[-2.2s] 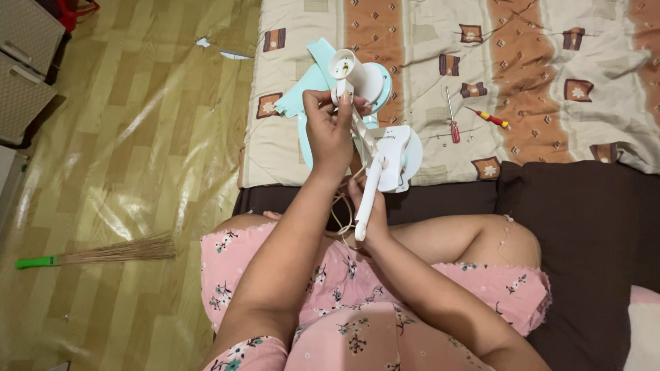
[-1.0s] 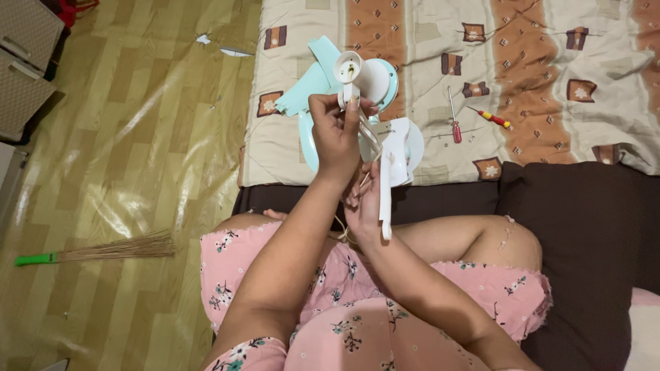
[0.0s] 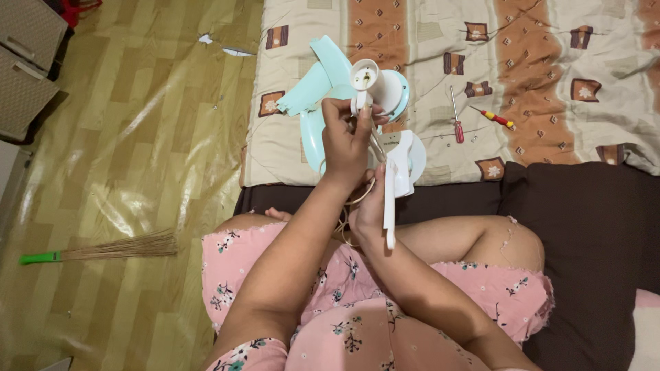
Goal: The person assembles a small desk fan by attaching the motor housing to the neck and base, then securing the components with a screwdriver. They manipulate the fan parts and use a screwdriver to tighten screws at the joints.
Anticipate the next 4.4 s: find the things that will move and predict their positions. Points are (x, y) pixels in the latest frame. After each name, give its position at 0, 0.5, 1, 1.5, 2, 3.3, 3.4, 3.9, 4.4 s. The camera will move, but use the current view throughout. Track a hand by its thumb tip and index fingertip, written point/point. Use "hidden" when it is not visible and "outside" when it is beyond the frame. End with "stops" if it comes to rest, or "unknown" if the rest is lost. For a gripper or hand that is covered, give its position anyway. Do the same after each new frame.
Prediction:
white and mint desk fan body: (379, 139) (375, 140) (359, 148) stops
left hand: (366, 110)/(356, 108) (368, 110)/(354, 108) (342, 102)/(334, 107) (354, 106)/(344, 108) (356, 108)/(347, 108) (348, 106)/(341, 108) (348, 107)/(341, 108) (352, 110)/(344, 111) (357, 113)/(348, 112)
right hand: (386, 164)/(364, 176) (377, 161)/(360, 175) (346, 215)/(349, 224) (357, 168)/(370, 148) (363, 168)/(359, 155) (357, 170)/(351, 152) (356, 170)/(351, 152) (357, 173)/(353, 153) (359, 156)/(353, 154)

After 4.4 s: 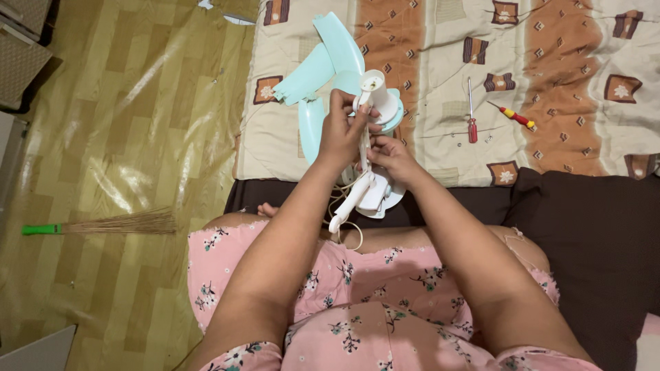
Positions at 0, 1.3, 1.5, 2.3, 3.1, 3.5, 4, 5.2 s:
white and mint desk fan body: (368, 146) (371, 143) (374, 141) (375, 148) (377, 147) (366, 151) (383, 161) (392, 163)
left hand: (367, 106)/(357, 105) (369, 104)/(357, 103) (371, 107)/(356, 104) (380, 115)/(363, 110) (371, 112)/(367, 111) (383, 117)/(357, 110) (391, 139)/(383, 122) (391, 136)/(395, 126)
right hand: (367, 151)/(360, 147) (361, 154)/(375, 141) (368, 146)/(381, 133) (374, 140)/(388, 118) (382, 138)/(393, 120) (371, 152)/(378, 132) (403, 134)/(409, 89) (418, 139)/(427, 105)

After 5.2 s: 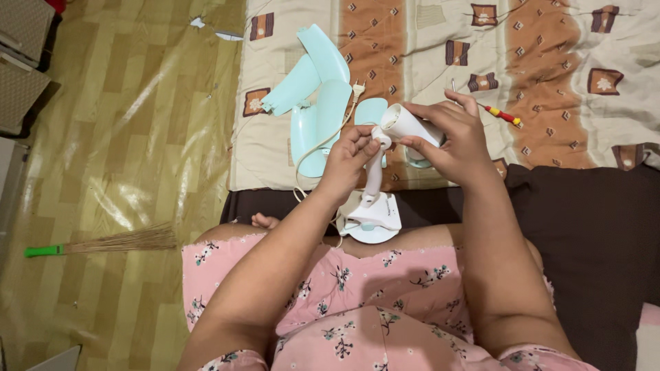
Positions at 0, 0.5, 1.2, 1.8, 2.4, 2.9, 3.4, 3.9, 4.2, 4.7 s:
white and mint desk fan body: (377, 168) (371, 175) (352, 166) (357, 174) (364, 179) stops
red-handled screwdriver: (454, 87) (454, 87) (454, 87) (454, 87) (454, 87) (454, 87) (454, 87) (454, 87) (446, 106) (420, 89)
left hand: (376, 141)/(380, 131) (367, 137)/(371, 136) (337, 119)/(350, 126) (352, 128)/(363, 132) (365, 133)/(373, 138) (367, 134)/(374, 138) (367, 135)/(371, 138) (361, 134)/(366, 137) (364, 135)/(370, 140) (361, 133)/(365, 137)
right hand: (399, 144)/(406, 109) (388, 131)/(387, 105) (516, 125)/(516, 123) (449, 143)/(454, 141) (403, 133)/(401, 125) (374, 141)/(377, 133) (375, 141)/(387, 130) (449, 132)/(470, 125) (450, 133)/(465, 133) (452, 110)/(445, 110)

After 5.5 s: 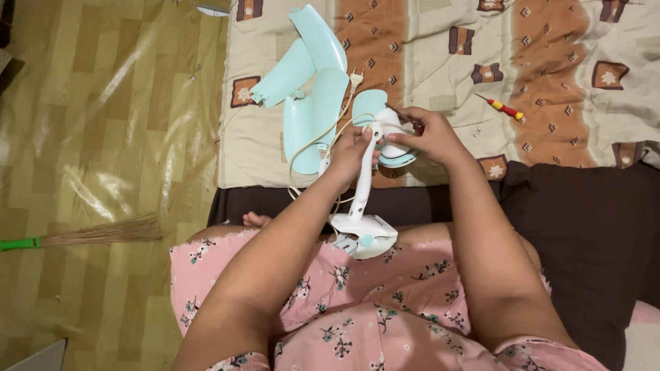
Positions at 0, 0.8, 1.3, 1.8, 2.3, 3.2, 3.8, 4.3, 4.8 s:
white and mint desk fan body: (367, 173) (369, 175) (378, 179) (353, 185) (319, 208) (300, 251) (310, 242) (323, 239) (332, 241)
red-handled screwdriver: (405, 118) (408, 126) (416, 130) (408, 158) (389, 230) hidden hidden hidden outside
left hand: (369, 129)/(371, 134) (384, 138)/(377, 137) (391, 139)/(395, 135) (344, 135)/(377, 128) (300, 149)/(329, 152) (276, 179)/(301, 193) (292, 171)/(316, 182) (310, 168)/(331, 177) (314, 169)/(335, 180)
right hand: (392, 139)/(396, 117) (394, 143)/(404, 116) (402, 153)/(417, 122) (396, 169)/(385, 131) (438, 195)/(427, 176) (402, 275)/(399, 261) (412, 275)/(401, 262) (429, 269)/(411, 249) (425, 235)/(457, 228)

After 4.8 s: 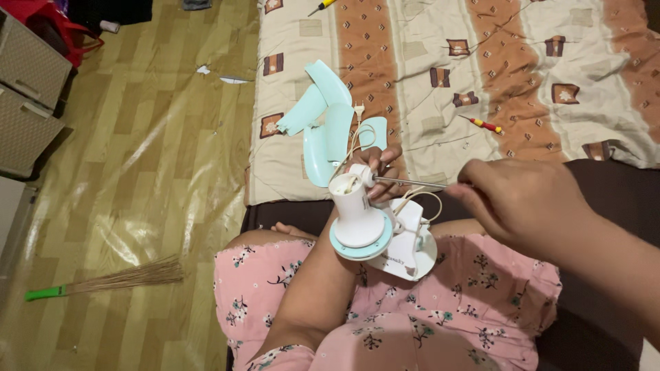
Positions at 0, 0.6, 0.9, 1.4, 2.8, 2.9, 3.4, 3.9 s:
white and mint desk fan body: (371, 223) (374, 223) (372, 225) (368, 217) (375, 223) (380, 226) (385, 228) (394, 230)
red-handled screwdriver: (431, 184) (440, 182) (436, 188) (428, 182) (431, 189) (435, 194) (469, 197) (474, 205)
left hand: (352, 163)/(372, 169) (357, 167)/(378, 170) (357, 163)/(369, 175) (359, 160)/(376, 165) (368, 167)/(387, 174) (367, 169)/(386, 173) (371, 175)/(402, 176) (378, 177)/(414, 180)
right hand: (453, 199)/(477, 189) (455, 200)/(470, 179) (451, 201)/(471, 191) (471, 190)/(465, 178) (481, 198)/(470, 184) (466, 200)/(471, 187) (484, 210)/(493, 192) (481, 207)/(489, 207)

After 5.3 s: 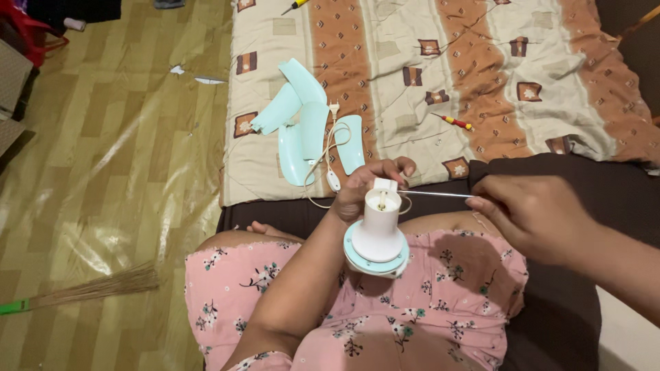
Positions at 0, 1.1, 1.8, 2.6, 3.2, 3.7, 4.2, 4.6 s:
white and mint desk fan body: (377, 233) (362, 237) (372, 239) (390, 230) (393, 228) (378, 192) (371, 176) (386, 169)
red-handled screwdriver: (456, 195) (440, 206) (436, 205) (451, 186) (446, 193) (449, 146) (444, 157) (439, 169)
left hand: (368, 189)/(400, 183) (352, 180)/(375, 183) (347, 182)/(382, 183) (373, 174)/(405, 173) (383, 174)/(424, 161) (356, 150)/(370, 132) (346, 145)/(348, 136) (368, 153)/(362, 140)
right hand: (471, 207)/(479, 205) (466, 227)/(467, 210) (478, 205)/(457, 191) (485, 200)/(470, 179) (459, 195)/(474, 209) (457, 159)/(449, 160) (422, 144)/(392, 137) (390, 162)/(410, 118)

